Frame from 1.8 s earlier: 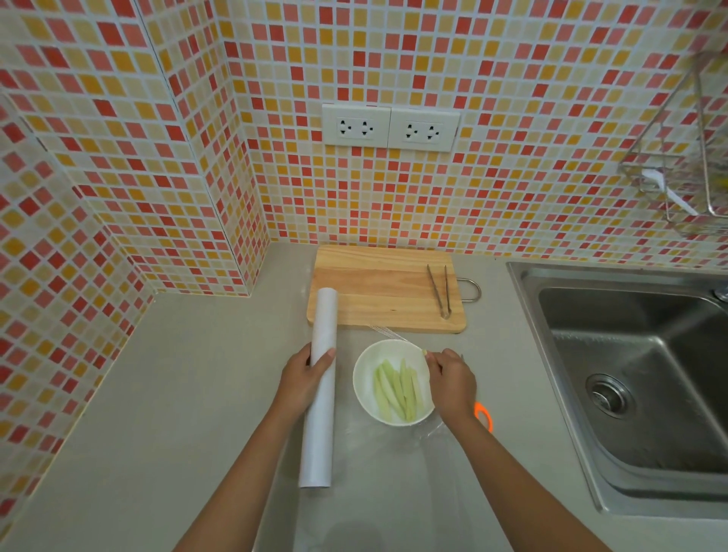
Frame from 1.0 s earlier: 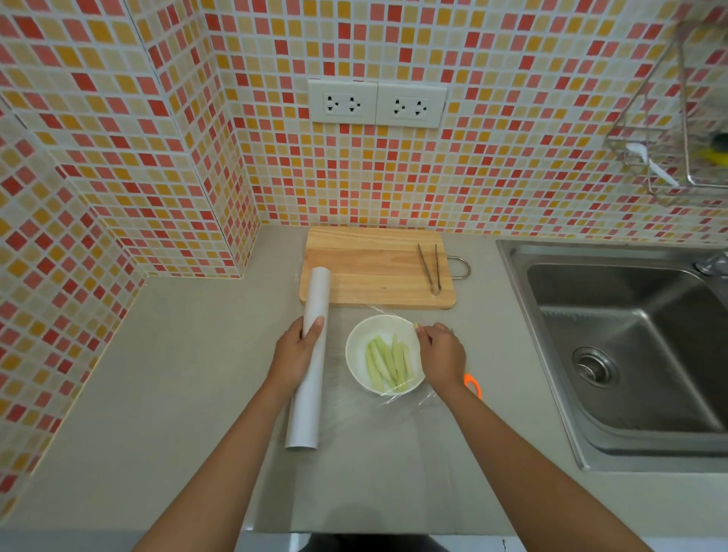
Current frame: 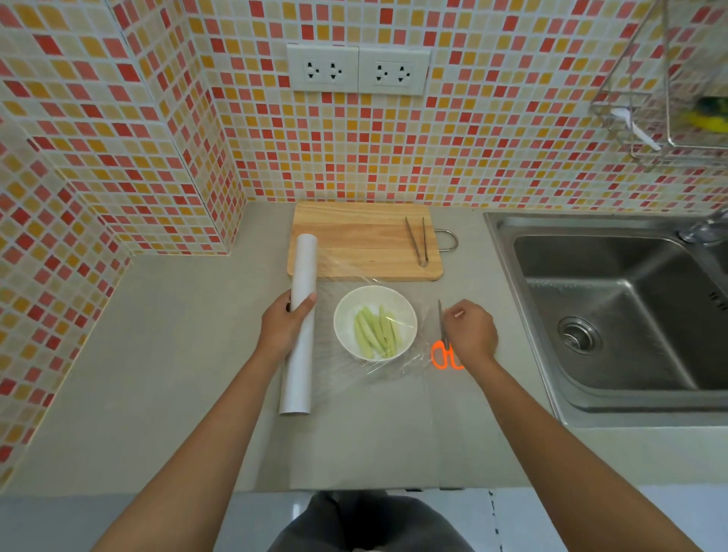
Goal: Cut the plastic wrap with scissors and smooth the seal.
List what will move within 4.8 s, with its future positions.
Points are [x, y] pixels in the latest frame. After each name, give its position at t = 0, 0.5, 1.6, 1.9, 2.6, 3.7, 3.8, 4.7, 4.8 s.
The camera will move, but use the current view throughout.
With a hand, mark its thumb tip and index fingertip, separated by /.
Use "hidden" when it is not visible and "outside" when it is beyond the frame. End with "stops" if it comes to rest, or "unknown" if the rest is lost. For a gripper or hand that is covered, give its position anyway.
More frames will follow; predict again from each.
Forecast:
orange-handled scissors: [444, 340] [443, 343] [335, 404] [325, 437] [308, 442] [305, 423] [306, 422] [307, 400] [307, 398]
left hand: [312, 293]/[309, 297] [313, 292]/[308, 307] [312, 287]/[307, 300] [312, 290]/[305, 303] [293, 286]/[291, 315] stops
right hand: [450, 312]/[448, 317] [446, 356]/[456, 357] [333, 385]/[345, 418] [323, 412]/[339, 459] [309, 419]/[320, 469] [308, 401]/[315, 445] [308, 402]/[315, 445] [310, 383]/[318, 423] [310, 380]/[319, 421]

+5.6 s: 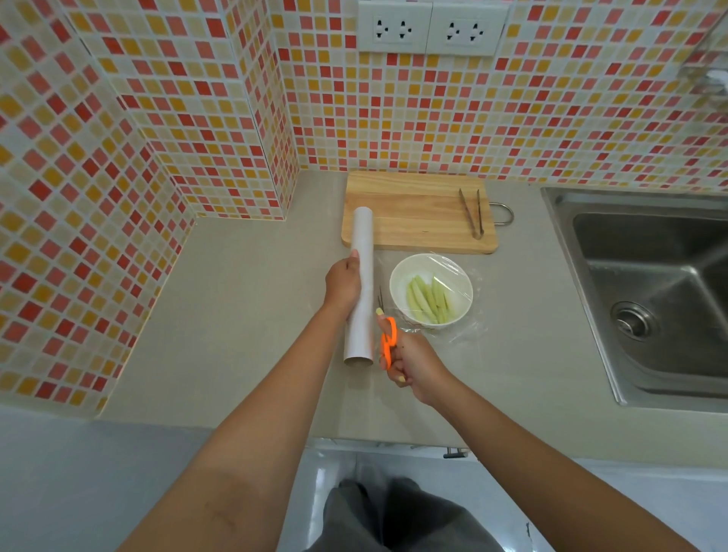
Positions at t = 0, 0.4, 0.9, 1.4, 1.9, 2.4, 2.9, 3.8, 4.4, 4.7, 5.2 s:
orange-handled scissors: [387, 323] [387, 315] [383, 306] [385, 294] [385, 283] [387, 273] [389, 261] [388, 238] [389, 227] [390, 222] [389, 209]
right hand: [377, 312]/[386, 353] [377, 307]/[384, 344] [374, 296]/[380, 333] [373, 285]/[379, 322] [375, 274]/[379, 311] [376, 265]/[381, 300] [378, 254]/[382, 286] [377, 229]/[384, 257] [378, 220]/[385, 249] [379, 215]/[385, 244] [377, 193]/[378, 233]

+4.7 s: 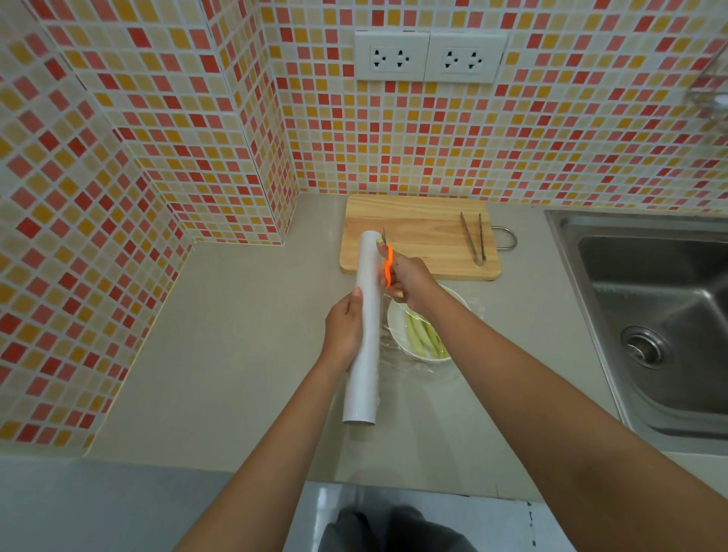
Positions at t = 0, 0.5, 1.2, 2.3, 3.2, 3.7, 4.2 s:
white plastic wrap roll: [366, 326] [360, 331] [316, 352] [318, 356] [319, 361] [319, 355] [319, 355]
orange-handled scissors: [388, 253] [386, 240] [423, 256] [523, 354] [518, 356] stops
left hand: [357, 289]/[362, 315] [351, 295]/[351, 321] [323, 321]/[308, 323] [325, 335]/[304, 331] [346, 309]/[329, 299] [387, 293]/[386, 312] [381, 309]/[386, 323]
right hand: [376, 245]/[383, 276] [374, 223]/[375, 264] [416, 254]/[411, 279] [524, 362]/[534, 378] [516, 326]/[521, 335] [463, 292]/[460, 304] [465, 298]/[463, 315]

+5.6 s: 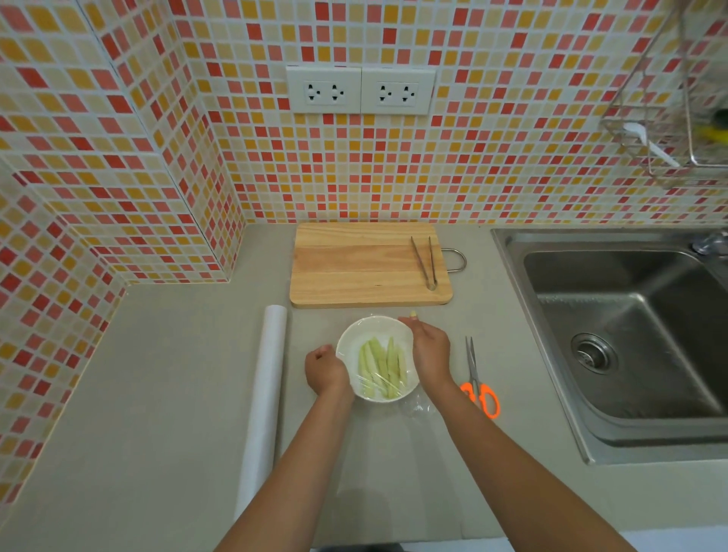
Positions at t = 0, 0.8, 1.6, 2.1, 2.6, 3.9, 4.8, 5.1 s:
white bowl of cucumber sticks: [378, 359] [381, 362] [380, 366] [386, 370] [385, 372] [387, 376] [388, 371] [391, 367]
clear plastic wrap sheet: [378, 361] [381, 364] [380, 368] [386, 373] [385, 375] [387, 378] [388, 374] [390, 370]
left hand: [328, 352]/[334, 349] [337, 328]/[336, 310] [329, 330]/[334, 314] [338, 322]/[361, 325] [353, 330]/[358, 346] [336, 351]/[345, 351] [338, 324]/[349, 311] [352, 323]/[351, 308]
right hand: [410, 319]/[396, 321] [406, 310]/[385, 331] [400, 314]/[380, 331] [401, 317]/[383, 332] [403, 317]/[388, 326] [402, 327]/[422, 346] [412, 315]/[394, 319] [419, 313]/[399, 322]

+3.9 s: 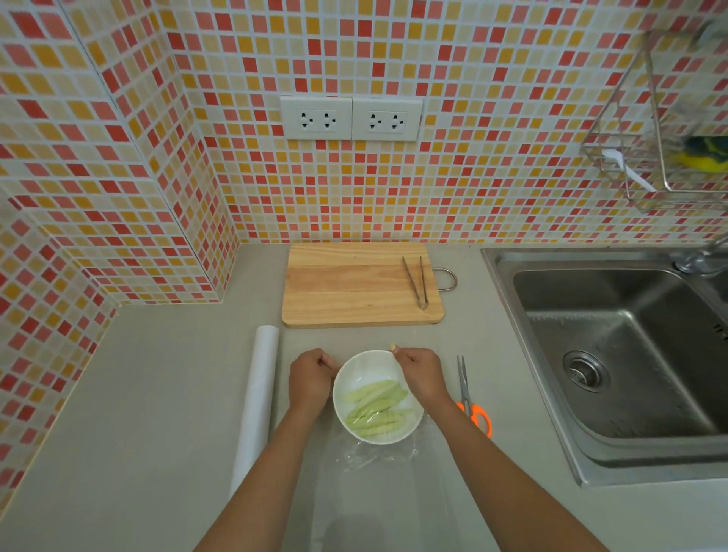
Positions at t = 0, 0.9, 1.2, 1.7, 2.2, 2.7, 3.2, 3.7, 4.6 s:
left hand: [328, 372]/[336, 372] [329, 345]/[341, 331] [344, 344]/[342, 328] [343, 367]/[349, 365] [349, 358]/[350, 368] [348, 345]/[354, 365] [349, 350]/[338, 357] [314, 344]/[322, 339] [337, 321]/[346, 308]
right hand: [394, 347]/[413, 366] [403, 335]/[385, 339] [410, 333]/[391, 342] [412, 333]/[394, 342] [408, 333]/[391, 341] [407, 333]/[391, 342] [408, 335]/[390, 345] [409, 335]/[390, 346] [400, 324]/[386, 327]

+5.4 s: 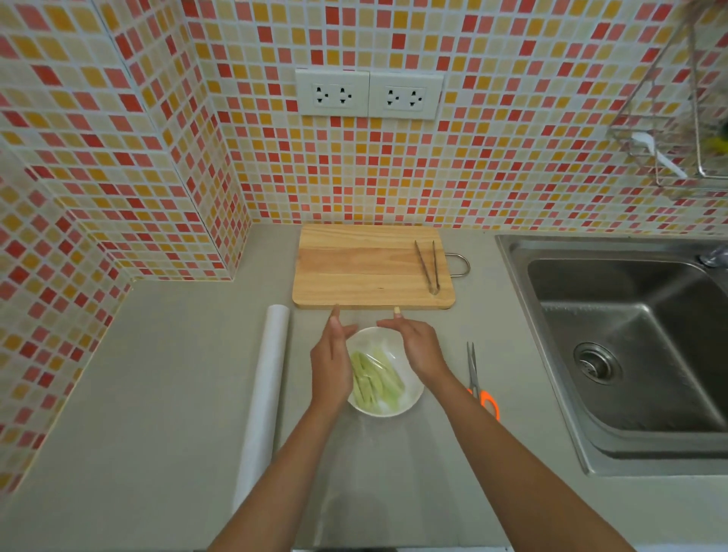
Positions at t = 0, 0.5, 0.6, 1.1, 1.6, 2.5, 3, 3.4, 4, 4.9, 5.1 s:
left hand: [332, 319]/[343, 308] [329, 316]/[371, 335] [329, 313]/[373, 337] [332, 345]/[351, 330] [327, 322]/[364, 334] [321, 319]/[361, 318] [331, 318]/[363, 335] [321, 334]/[351, 327] [320, 333]/[341, 324] [329, 315]/[342, 314] [338, 333]/[353, 325]
right hand: [396, 313]/[377, 324] [406, 316]/[384, 336] [409, 317]/[388, 336] [413, 319]/[393, 335] [424, 326]/[399, 339] [416, 322]/[394, 333] [421, 311]/[402, 320] [411, 319]/[389, 333] [407, 310]/[389, 319] [424, 319]/[399, 339] [404, 319]/[385, 331]

